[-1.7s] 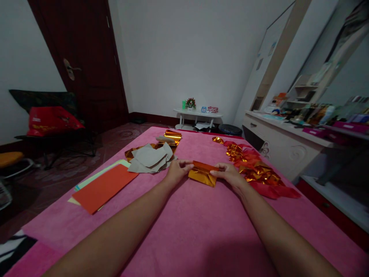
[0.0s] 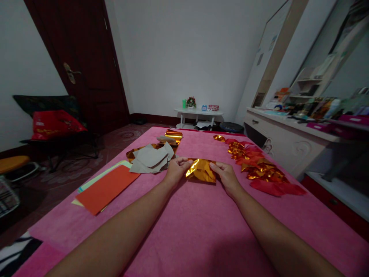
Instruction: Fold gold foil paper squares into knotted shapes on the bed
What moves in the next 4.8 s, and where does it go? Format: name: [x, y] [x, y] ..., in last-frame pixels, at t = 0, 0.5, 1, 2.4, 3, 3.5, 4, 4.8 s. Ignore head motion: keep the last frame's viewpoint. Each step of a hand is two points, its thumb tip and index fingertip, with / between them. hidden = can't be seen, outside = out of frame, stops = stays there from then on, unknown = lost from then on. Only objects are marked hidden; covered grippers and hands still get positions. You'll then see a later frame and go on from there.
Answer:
gold foil paper square with grey back: [201, 170] [208, 173] [209, 170] [212, 178] [213, 179] [211, 179] [208, 179] [202, 176]
left hand: [195, 161]/[193, 163] [199, 168]/[200, 162] [200, 170]/[201, 165] [201, 167]/[202, 173] [203, 165]/[202, 165] [199, 162]/[199, 168] [197, 161]/[195, 169] [191, 170]/[187, 173]
right hand: [210, 164]/[209, 171] [214, 166]/[212, 168] [212, 168]/[212, 173] [203, 167]/[207, 169] [205, 163]/[206, 165] [206, 162]/[205, 166] [208, 159]/[208, 171] [209, 174]/[211, 177]

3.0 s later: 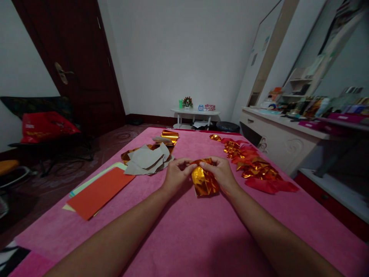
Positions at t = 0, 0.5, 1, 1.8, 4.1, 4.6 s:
gold foil paper square with grey back: [204, 179] [202, 179] [200, 180] [197, 176] [198, 177] [195, 177]
left hand: [197, 165]/[197, 165] [194, 162]/[194, 168] [193, 162]/[191, 169] [187, 171]/[183, 174] [192, 174]/[191, 166] [183, 166]/[188, 163]
right hand: [200, 163]/[202, 165] [200, 162]/[200, 166] [203, 159]/[204, 171] [204, 174]/[207, 177] [214, 186]/[211, 186] [210, 180]/[202, 173]

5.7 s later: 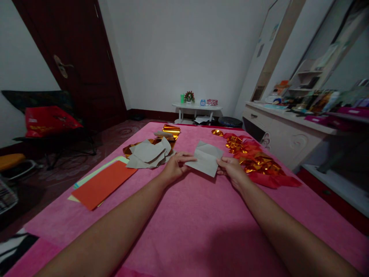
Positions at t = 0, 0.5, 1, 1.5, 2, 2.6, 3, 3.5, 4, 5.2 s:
gold foil paper square with grey back: [205, 158] [206, 169] [205, 166] [204, 167] [205, 164] [208, 156] [208, 155] [206, 153] [206, 173] [199, 159]
left hand: [192, 166]/[197, 161] [193, 177]/[202, 177] [200, 171]/[201, 177] [197, 171]/[198, 164] [199, 172]/[194, 153] [198, 167]/[201, 166] [199, 170]/[201, 168] [195, 158]/[196, 160] [191, 156]/[190, 167] [194, 163]/[191, 166]
right hand: [215, 160]/[216, 164] [222, 163]/[218, 158] [216, 178]/[216, 177] [215, 173]/[218, 172] [212, 171]/[217, 171] [217, 155]/[218, 159] [219, 155]/[221, 160] [215, 157]/[217, 162] [214, 161]/[217, 165] [211, 162]/[213, 166]

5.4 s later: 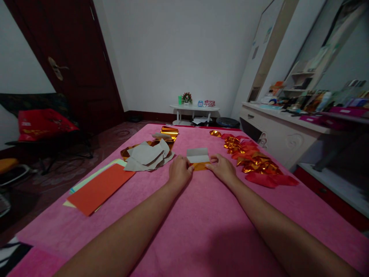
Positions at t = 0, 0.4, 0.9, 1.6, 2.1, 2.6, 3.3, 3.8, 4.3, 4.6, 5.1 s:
gold foil paper square with grey back: [198, 160] [199, 157] [206, 153] [203, 156] [203, 153] [205, 154] [202, 160] [196, 155] [199, 155] stops
left hand: [193, 167]/[189, 166] [195, 165]/[185, 151] [201, 151]/[199, 154] [199, 156]/[199, 158] [194, 151]/[192, 163] [202, 162]/[203, 155] [199, 159]/[197, 162] [187, 148]/[188, 153] [190, 148]/[187, 144] [192, 153]/[191, 144] [197, 158]/[197, 150]
right hand: [208, 165]/[211, 159] [204, 165]/[206, 164] [210, 156]/[210, 156] [204, 158]/[206, 161] [210, 155]/[213, 163] [212, 156]/[216, 163] [207, 160]/[206, 162] [217, 152]/[215, 156] [210, 155]/[210, 159] [209, 156]/[211, 151] [208, 159]/[209, 150]

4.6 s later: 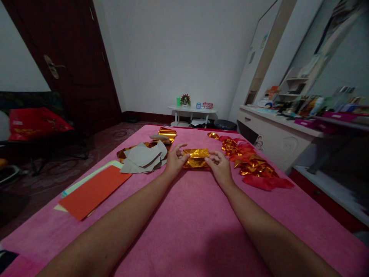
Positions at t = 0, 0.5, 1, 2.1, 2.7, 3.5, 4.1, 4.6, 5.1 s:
left hand: [190, 155]/[188, 146] [195, 161]/[195, 153] [198, 163]/[197, 154] [196, 163]/[198, 154] [197, 160]/[196, 155] [195, 160]/[195, 156] [196, 158]/[194, 158] [192, 153]/[192, 157] [198, 153]/[199, 155]
right hand: [207, 158]/[209, 154] [206, 161]/[206, 152] [207, 161]/[208, 154] [203, 165]/[203, 156] [205, 160]/[203, 157] [205, 161]/[206, 156] [208, 157]/[206, 157] [210, 156]/[208, 156] [206, 154]/[203, 154]

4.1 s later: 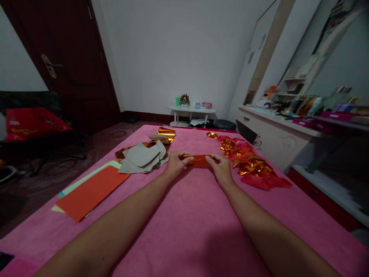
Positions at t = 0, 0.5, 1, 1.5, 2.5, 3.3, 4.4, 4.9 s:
gold foil paper square with grey back: [198, 161] [198, 161] [200, 158] [200, 159] [200, 162] [195, 154] [202, 145] [197, 146]
left hand: [195, 157]/[193, 158] [191, 153]/[191, 157] [197, 152]/[198, 155] [191, 148]/[192, 154] [193, 150]/[188, 156] [192, 156]/[192, 159] [201, 155]/[200, 163] [192, 154]/[189, 161]
right hand: [207, 157]/[205, 157] [209, 155]/[207, 156] [204, 153]/[201, 154] [207, 152]/[205, 153] [208, 153]/[208, 156] [209, 157]/[206, 146] [203, 152]/[205, 158] [227, 145]/[227, 154]

